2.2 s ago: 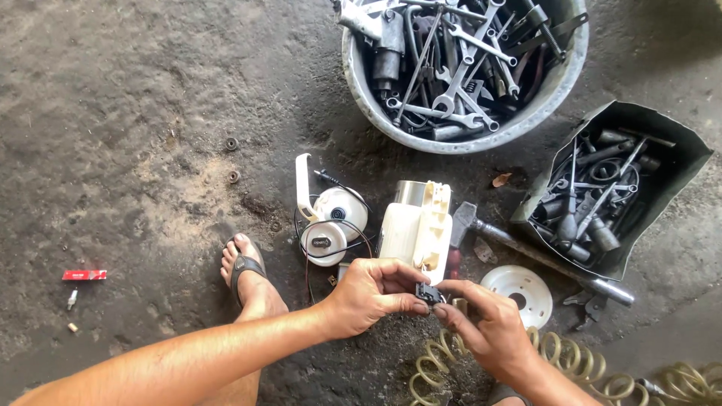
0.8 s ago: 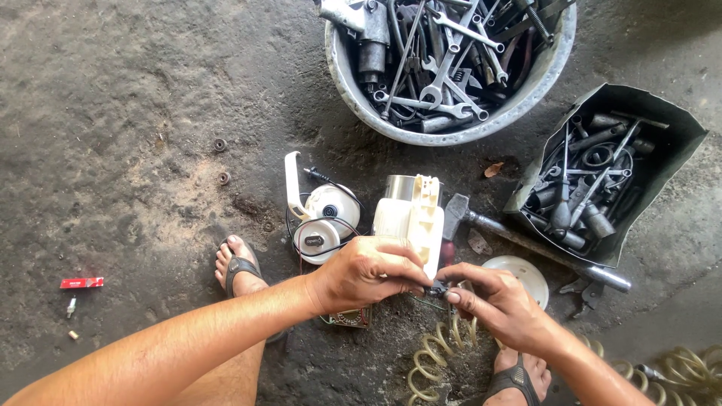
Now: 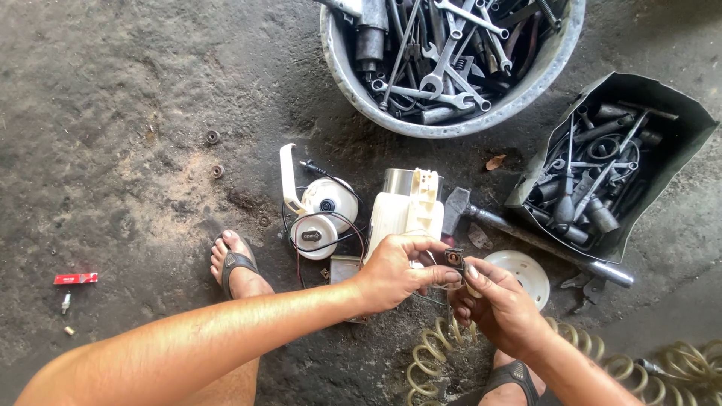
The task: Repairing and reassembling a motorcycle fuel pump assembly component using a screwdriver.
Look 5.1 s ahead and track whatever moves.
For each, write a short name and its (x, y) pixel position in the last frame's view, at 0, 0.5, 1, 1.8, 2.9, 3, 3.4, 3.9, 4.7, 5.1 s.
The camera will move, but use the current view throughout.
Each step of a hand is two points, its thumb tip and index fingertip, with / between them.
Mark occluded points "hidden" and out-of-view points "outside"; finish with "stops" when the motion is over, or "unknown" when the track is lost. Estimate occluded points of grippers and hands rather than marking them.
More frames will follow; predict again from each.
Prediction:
small black switch connector: (453, 259) (454, 251) (459, 268) (456, 296) (455, 286) (455, 286) (455, 286) (456, 275) (454, 292) (452, 291)
left hand: (454, 274)/(456, 253) (451, 261)/(455, 251) (442, 295)/(466, 258) (443, 309)/(459, 278) (457, 315)/(444, 293) (458, 316)/(445, 294) (459, 311)/(445, 291) (454, 302)/(453, 271) (454, 307)/(443, 287) (451, 306)/(441, 291)
right hand: (471, 267)/(454, 268) (458, 278)/(461, 259) (451, 288)/(455, 285) (476, 305)/(470, 287) (471, 278)/(465, 270) (471, 278)/(466, 269) (472, 275)/(465, 271) (474, 266)/(468, 266) (474, 294)/(466, 282) (471, 300)/(466, 286)

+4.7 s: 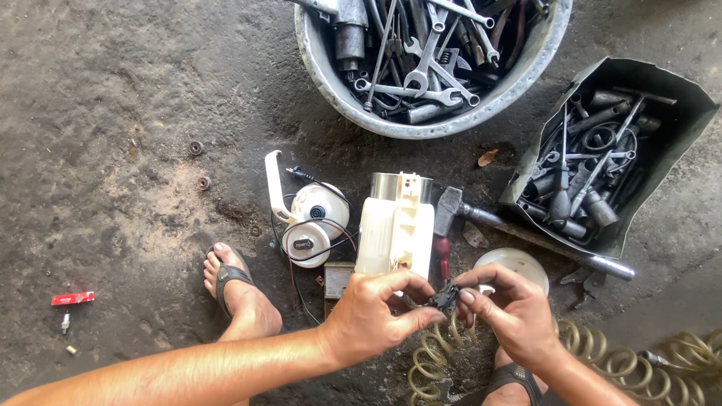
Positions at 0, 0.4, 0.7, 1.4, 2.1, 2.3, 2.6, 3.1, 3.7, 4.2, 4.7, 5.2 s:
small black switch connector: (444, 298) (442, 297) (438, 292) (427, 280) (432, 271) (435, 266) (436, 269) (439, 273) (437, 264) (432, 266) stops
left hand: (441, 319)/(430, 296) (438, 317)/(428, 300) (424, 306)/(430, 292) (410, 271)/(416, 278) (418, 261)/(428, 265) (417, 260)/(428, 266) (420, 262)/(437, 259) (421, 264)/(435, 274) (423, 254)/(423, 265) (420, 248)/(424, 263) stops
right hand: (467, 297)/(459, 284) (465, 303)/(460, 288) (463, 301)/(454, 288) (440, 295)/(439, 269) (442, 284)/(443, 256) (447, 279)/(444, 254) (453, 281)/(448, 255) (456, 282)/(451, 259) (454, 269)/(446, 263) (452, 263)/(445, 264) stops

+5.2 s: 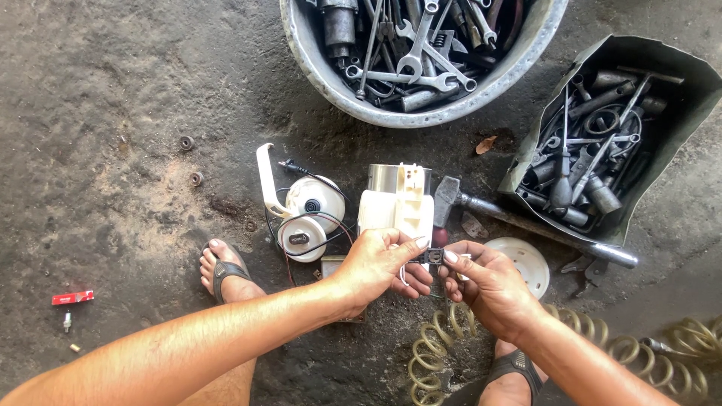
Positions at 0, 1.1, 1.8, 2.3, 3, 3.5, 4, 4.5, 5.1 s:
small black switch connector: (432, 256) (433, 255) (432, 253) (431, 252) (428, 254) (434, 247) (438, 250) (436, 263) (399, 242)
left hand: (420, 239)/(424, 254) (421, 238)/(426, 249) (422, 237)/(425, 246) (421, 235)/(424, 248) (412, 224)/(423, 246) (420, 235)/(429, 241) (423, 239)/(427, 243) (420, 244)/(432, 248) (400, 253)/(404, 245)
right hand: (453, 253)/(447, 254) (454, 253)/(447, 253) (454, 254)/(445, 250) (454, 252)/(444, 250) (455, 252)/(447, 252) (457, 253)/(449, 247) (458, 254)/(447, 245) (454, 255)/(443, 249) (447, 277)/(442, 258)

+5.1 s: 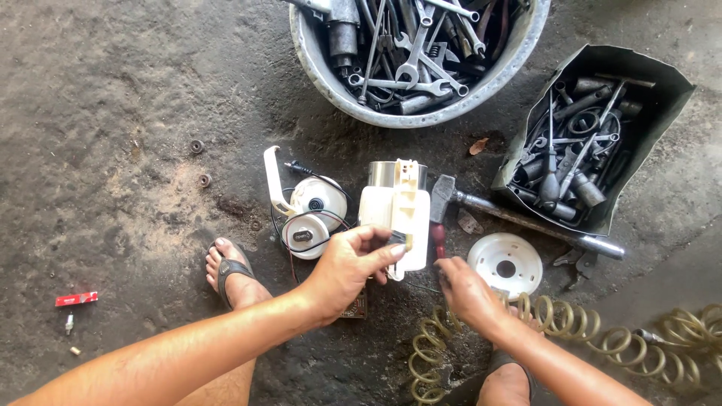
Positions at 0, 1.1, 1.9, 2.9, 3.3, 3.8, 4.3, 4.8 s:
small black switch connector: (398, 239) (387, 262) (391, 244) (403, 248) stops
left hand: (399, 249)/(403, 243) (381, 259)/(384, 251) (389, 243)/(391, 239) (407, 255)/(409, 242) (413, 257)/(413, 244) stops
right hand: (443, 282)/(437, 264) (454, 294)/(462, 283) (438, 359)/(417, 329) (447, 291)/(450, 265) (440, 293)/(450, 269) (439, 294)/(449, 271) (443, 297)/(444, 274) (438, 295)/(445, 276)

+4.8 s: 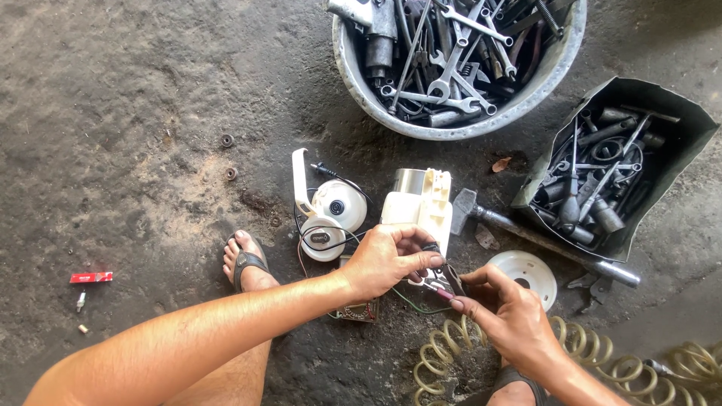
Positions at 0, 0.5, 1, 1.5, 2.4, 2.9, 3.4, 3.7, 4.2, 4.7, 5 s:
small black switch connector: (431, 250) (432, 252) (443, 246) (489, 257) (518, 257) (519, 259) (525, 254) (523, 250) (506, 251) (498, 266) (484, 276)
dark metal pliers: (456, 281) (457, 280) (464, 276) (494, 292) (516, 288) (517, 288) (522, 285) (521, 282) (500, 284) (486, 300) (477, 304)
white plastic housing with steel cylinder: (417, 208) (417, 208) (417, 208) (405, 234) (400, 237) (395, 239) (402, 229) stops
multimeter test probes with leads: hidden hidden hidden hidden hidden hidden (330, 304) (337, 310) (373, 306) (404, 276) (415, 284)
left hand: (437, 260)/(435, 251) (437, 259)/(435, 251) (441, 252)/(441, 247) (391, 201)/(388, 204) (350, 288)/(364, 282) (352, 250)/(357, 239) (307, 306)/(312, 301) (323, 312)/(322, 306) (367, 306)/(385, 311) (392, 279)/(409, 277) (402, 297)/(415, 297)
right hand: (456, 300)/(464, 282) (461, 298)/(462, 281) (461, 289)/(467, 252) (491, 273)/(492, 246) (531, 265)/(521, 249) (532, 266)/(520, 253) (539, 260)/(527, 246) (536, 258)/(525, 242) (520, 259)/(501, 233) (483, 268)/(476, 233) (483, 274)/(468, 250)

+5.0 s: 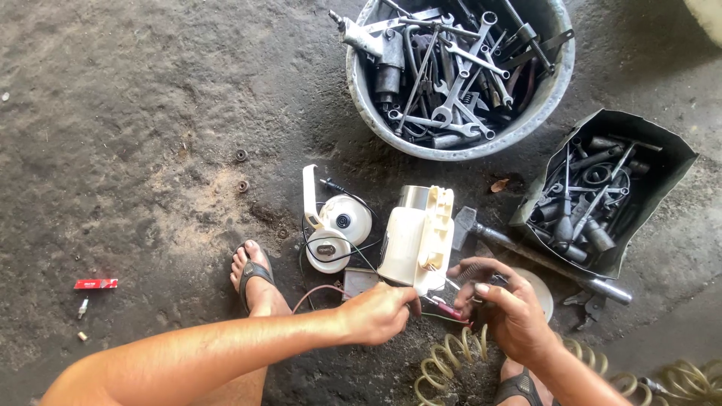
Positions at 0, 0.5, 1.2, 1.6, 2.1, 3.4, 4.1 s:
small black switch connector: (482, 289) (475, 281) (478, 275) stops
multimeter test probes with leads: (415, 297) (442, 259) (449, 277) (452, 275) (451, 274) (456, 276) (458, 276)
left hand: (403, 309)/(414, 310) (480, 262)/(487, 245) (439, 281)/(448, 272) (446, 280)/(452, 271) (445, 278)/(454, 271) (448, 279)/(456, 274) (451, 277)/(458, 273)
right hand: (480, 286)/(466, 264) (460, 288)/(453, 276) (489, 269)/(467, 269) (490, 269)/(466, 272) (487, 270)/(468, 270) (493, 267)/(468, 270) (491, 266)/(471, 272)

